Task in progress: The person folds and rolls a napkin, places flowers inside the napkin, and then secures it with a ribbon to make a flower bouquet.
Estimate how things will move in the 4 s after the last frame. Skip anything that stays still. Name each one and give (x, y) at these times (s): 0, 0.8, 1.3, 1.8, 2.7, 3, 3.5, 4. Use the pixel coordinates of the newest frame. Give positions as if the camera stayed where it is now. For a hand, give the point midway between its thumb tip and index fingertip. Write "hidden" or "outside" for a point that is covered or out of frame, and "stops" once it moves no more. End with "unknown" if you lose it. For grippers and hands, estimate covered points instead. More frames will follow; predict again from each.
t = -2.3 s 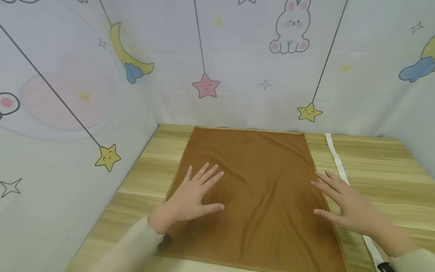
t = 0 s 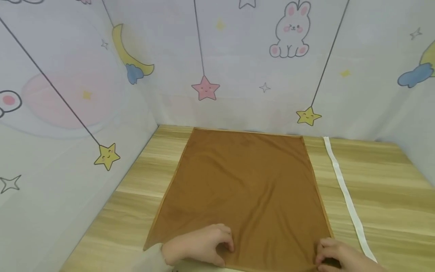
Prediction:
brown cloth napkin: (247, 194) (244, 190) (242, 188) (240, 184) (240, 180) (237, 179) (234, 179) (230, 179)
left hand: (224, 256) (226, 254) (223, 246) (225, 229) (226, 202) (222, 197) (214, 189) (207, 182)
right hand: (311, 267) (308, 238) (303, 215) (293, 192) (274, 167) (266, 160) (252, 150) (242, 141)

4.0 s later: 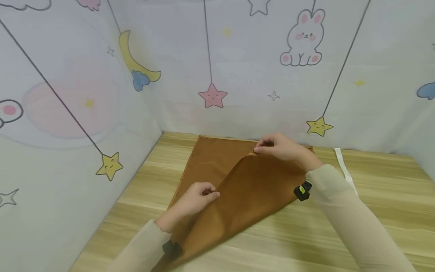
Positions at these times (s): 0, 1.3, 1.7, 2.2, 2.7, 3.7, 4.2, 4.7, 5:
brown cloth napkin: (238, 191) (222, 188) (220, 186) (218, 185) stops
left hand: (214, 195) (195, 183) (191, 180) (188, 175) (186, 175) (184, 175) (196, 157) (207, 152) (208, 150)
right hand: (251, 152) (225, 139) (220, 137) (220, 138) (220, 144) (217, 151) stops

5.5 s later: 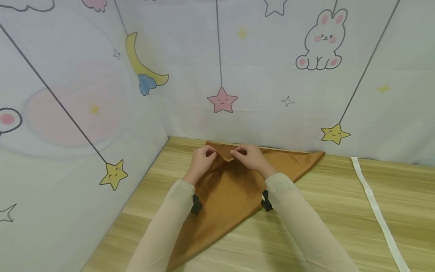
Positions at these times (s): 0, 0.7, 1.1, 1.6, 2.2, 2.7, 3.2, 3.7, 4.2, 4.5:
brown cloth napkin: (228, 193) (228, 191) (229, 190) (230, 188) (230, 185) stops
left hand: (213, 153) (207, 150) (204, 149) (203, 150) (200, 150) (200, 153) (199, 159) (196, 160) unknown
right hand: (229, 153) (235, 149) (240, 158) (252, 169) (260, 172) (262, 175) (266, 175) (282, 169) (291, 162) (299, 159)

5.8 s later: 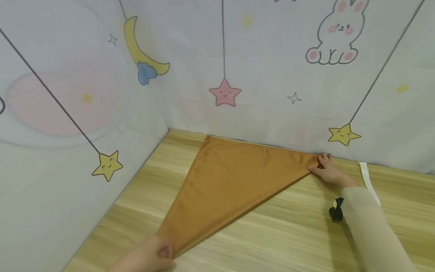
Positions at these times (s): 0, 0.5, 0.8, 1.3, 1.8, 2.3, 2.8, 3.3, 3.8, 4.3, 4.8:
left hand: (170, 261) (160, 264) (159, 261) (163, 261) (166, 260) (164, 260) (165, 260) (165, 260) stops
right hand: (307, 161) (310, 160) (309, 160) (268, 164) (199, 223) (172, 238) (189, 232) (222, 216) (253, 196) (261, 189) (265, 182)

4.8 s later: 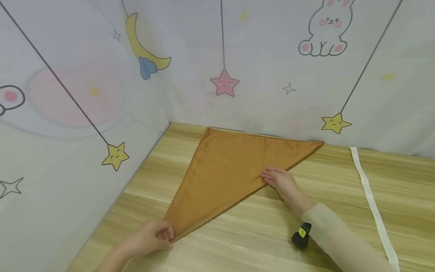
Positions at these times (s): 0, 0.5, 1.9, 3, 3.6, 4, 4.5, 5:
left hand: (171, 242) (164, 242) (142, 246) (147, 247) (151, 246) (147, 244) (151, 243) (153, 243)
right hand: (262, 169) (290, 155) (168, 227) (150, 251) (156, 247) stops

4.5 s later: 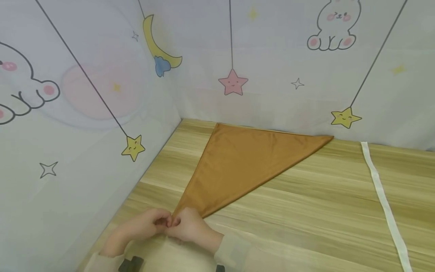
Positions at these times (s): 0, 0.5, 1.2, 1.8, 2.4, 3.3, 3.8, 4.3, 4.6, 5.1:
left hand: (166, 227) (168, 227) (174, 224) (176, 223) (178, 219) (182, 216) (184, 214) (184, 213) (186, 213) (189, 210)
right hand: (168, 232) (170, 231) (174, 230) (177, 229) (184, 227) (187, 225) (186, 226) (185, 223) (186, 220) (187, 219)

